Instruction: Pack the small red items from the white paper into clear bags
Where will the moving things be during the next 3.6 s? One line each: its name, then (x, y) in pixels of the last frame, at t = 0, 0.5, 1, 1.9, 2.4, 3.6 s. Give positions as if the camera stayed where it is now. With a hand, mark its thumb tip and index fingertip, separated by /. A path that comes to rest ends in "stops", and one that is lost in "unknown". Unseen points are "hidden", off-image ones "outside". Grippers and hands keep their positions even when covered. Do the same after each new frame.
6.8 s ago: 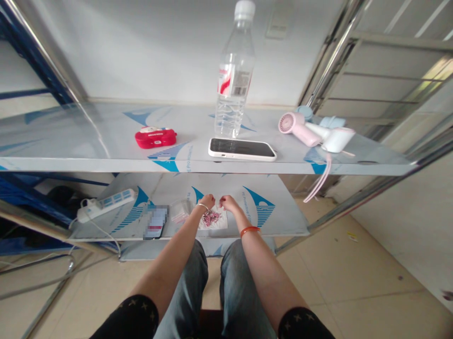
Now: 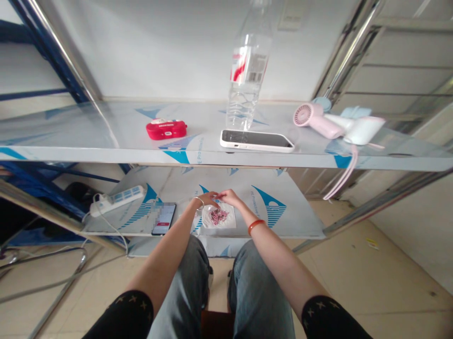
left hand: (217, 207)/(220, 195) (215, 208)/(213, 203) (216, 202)/(213, 197) (210, 208)/(210, 201) (210, 209)/(210, 199) (213, 208)/(214, 199)

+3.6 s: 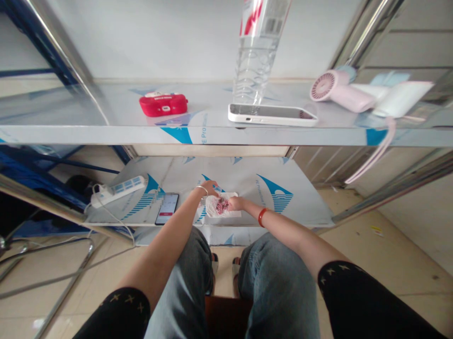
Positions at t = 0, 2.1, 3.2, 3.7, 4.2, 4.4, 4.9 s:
right hand: (229, 211)/(230, 211) (228, 212)/(228, 208) (218, 188)/(220, 189) (222, 186)/(222, 186) (228, 206)/(230, 205) stops

